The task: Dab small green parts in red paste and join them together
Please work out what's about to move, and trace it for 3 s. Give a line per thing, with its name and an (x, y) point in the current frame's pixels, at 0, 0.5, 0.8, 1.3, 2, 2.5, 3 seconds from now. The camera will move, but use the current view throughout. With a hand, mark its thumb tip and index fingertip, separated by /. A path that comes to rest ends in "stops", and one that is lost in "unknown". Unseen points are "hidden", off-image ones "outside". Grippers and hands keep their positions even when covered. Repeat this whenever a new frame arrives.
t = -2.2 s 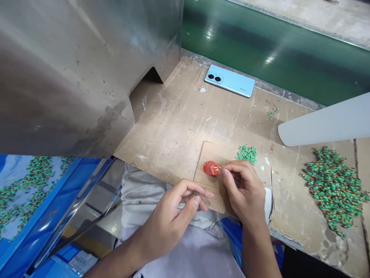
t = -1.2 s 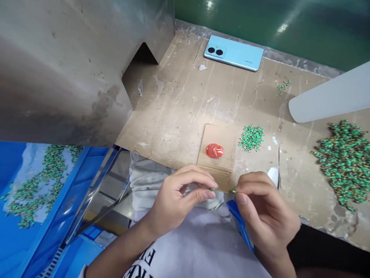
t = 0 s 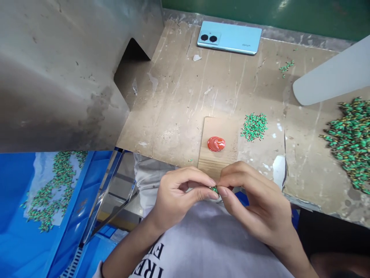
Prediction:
green and brass fitting: (214, 189) (212, 192) (212, 192) (209, 195) (207, 191) (212, 189) (290, 154)
left hand: (228, 196)/(216, 191) (225, 197)/(214, 195) (221, 194)/(214, 196) (207, 197)/(217, 194) (209, 200)/(207, 194) (212, 196)/(214, 194) (191, 164)/(196, 161)
right hand: (219, 188)/(219, 195) (217, 199)/(213, 194) (215, 194)/(213, 194) (225, 195)/(214, 203) (218, 191)/(210, 199) (225, 190)/(218, 201) (289, 158)/(293, 161)

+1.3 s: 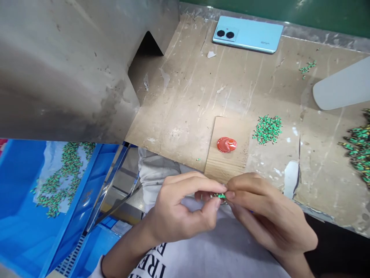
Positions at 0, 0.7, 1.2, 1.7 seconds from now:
green and brass fitting: (220, 196) (217, 191) (224, 190) (308, 160)
left hand: (217, 198)/(229, 195) (219, 201)/(217, 195) (222, 197)/(226, 195) (200, 163)/(205, 161)
right hand: (236, 197)/(226, 205) (229, 193)/(221, 200) (238, 192)/(229, 202) (306, 163)/(311, 167)

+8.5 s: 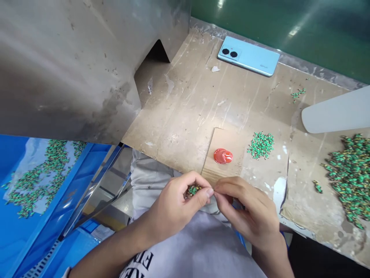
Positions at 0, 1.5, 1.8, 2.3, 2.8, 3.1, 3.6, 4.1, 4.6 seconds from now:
small green pin: hidden (232, 156) (232, 156) (233, 157) (247, 179) (232, 191) (219, 195) hidden hidden
handful of green and brass fittings: (193, 191) (195, 178) (192, 177) (195, 177) (191, 176) (195, 185) (195, 189) stops
green and brass fitting: hidden hidden hidden hidden (205, 182) (214, 191) (216, 196) (216, 199) (218, 203)
left hand: (212, 189)/(209, 197) (205, 172)/(209, 172) (208, 176)/(207, 175) (208, 174)/(209, 174) (211, 176)/(208, 177) (221, 193)/(215, 188) (229, 207)/(219, 196) (229, 210)/(220, 203) (231, 214)/(218, 207)
right hand: (217, 191)/(215, 195) (235, 157)/(237, 162) (235, 156)/(237, 162) (235, 157)/(237, 162) (246, 180)/(249, 186) (232, 189)/(234, 199) (220, 194)/(223, 202) (218, 194)/(221, 204) (221, 199)/(219, 207)

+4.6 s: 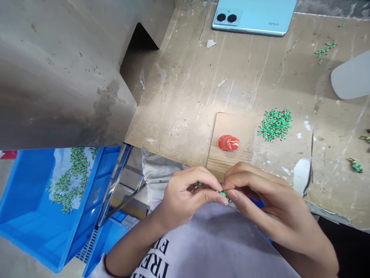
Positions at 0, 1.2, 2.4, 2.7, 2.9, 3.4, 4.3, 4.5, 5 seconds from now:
handful of green and brass fittings: (198, 184) (198, 193) (196, 169) (196, 173) hidden hidden (201, 180) (202, 176) (205, 173)
small green pin: hidden hidden hidden hidden hidden hidden hidden (223, 176) (234, 169)
left hand: (239, 206)/(224, 199) (216, 198)/(222, 198) (205, 172)/(208, 162) (208, 176)/(205, 169) (199, 170)/(202, 168) (200, 172)/(204, 175) (220, 179)/(227, 184) (219, 175)/(222, 181) (220, 173)/(225, 174)
right hand: (227, 190)/(225, 199) (233, 198)/(226, 208) (354, 159)/outside (291, 146)/(289, 143) (285, 139)/(282, 140) (291, 142)/(289, 144) (228, 179)/(223, 182) (227, 176)/(226, 181) (239, 169)/(239, 171)

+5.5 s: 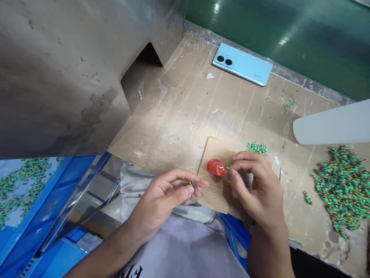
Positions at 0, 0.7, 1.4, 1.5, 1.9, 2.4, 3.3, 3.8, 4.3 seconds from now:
handful of green and brass fittings: (187, 185) (188, 183) (183, 188) (185, 188) (185, 189) (181, 202) (176, 211) stops
small green pin: (228, 168) (226, 169) (230, 180) (226, 180) (229, 180) (234, 200) (208, 209) (205, 214) hidden
green and brass fitting: hidden hidden hidden hidden hidden (201, 203) (204, 216) (203, 219) (206, 224)
left hand: (196, 186)/(201, 183) (197, 183)/(201, 180) (195, 188)/(203, 184) (196, 188)/(203, 184) (200, 188)/(203, 184) (205, 206)/(203, 200) (211, 221)/(203, 215) (211, 224)/(205, 218) (213, 230)/(205, 224)
right hand: (232, 169)/(232, 172) (229, 169)/(230, 173) (234, 179)/(235, 182) (231, 181)/(232, 183) (233, 182)/(233, 184) (236, 200)/(238, 205) (211, 210)/(211, 216) (209, 215)/(208, 223) (209, 218)/(207, 227)

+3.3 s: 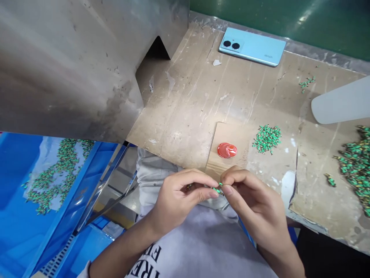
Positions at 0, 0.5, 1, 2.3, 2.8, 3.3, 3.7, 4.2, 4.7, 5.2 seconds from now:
handful of green and brass fittings: (190, 186) (190, 185) (192, 187) (194, 195) (194, 195) hidden hidden hidden (190, 195) (195, 191)
green and brass fitting: (217, 190) (216, 193) (218, 197) (223, 211) (221, 212) (218, 208) (217, 205) (215, 200) (212, 198) (211, 190)
left hand: (223, 194)/(216, 189) (224, 196)/(217, 192) (226, 201)/(218, 196) (233, 223)/(221, 213) (233, 229)/(221, 214) (220, 211)/(219, 215) (229, 218)/(219, 203) (215, 205)/(221, 202) (212, 204)/(210, 204) (214, 196)/(212, 197)
right hand: (223, 185)/(223, 191) (221, 190)/(221, 197) (221, 192)/(220, 199) (220, 203)/(223, 212) (218, 204)/(223, 214) (218, 213)/(219, 214) (224, 213)/(219, 215) (228, 210)/(218, 212) (224, 210)/(212, 217) (221, 203)/(211, 202)

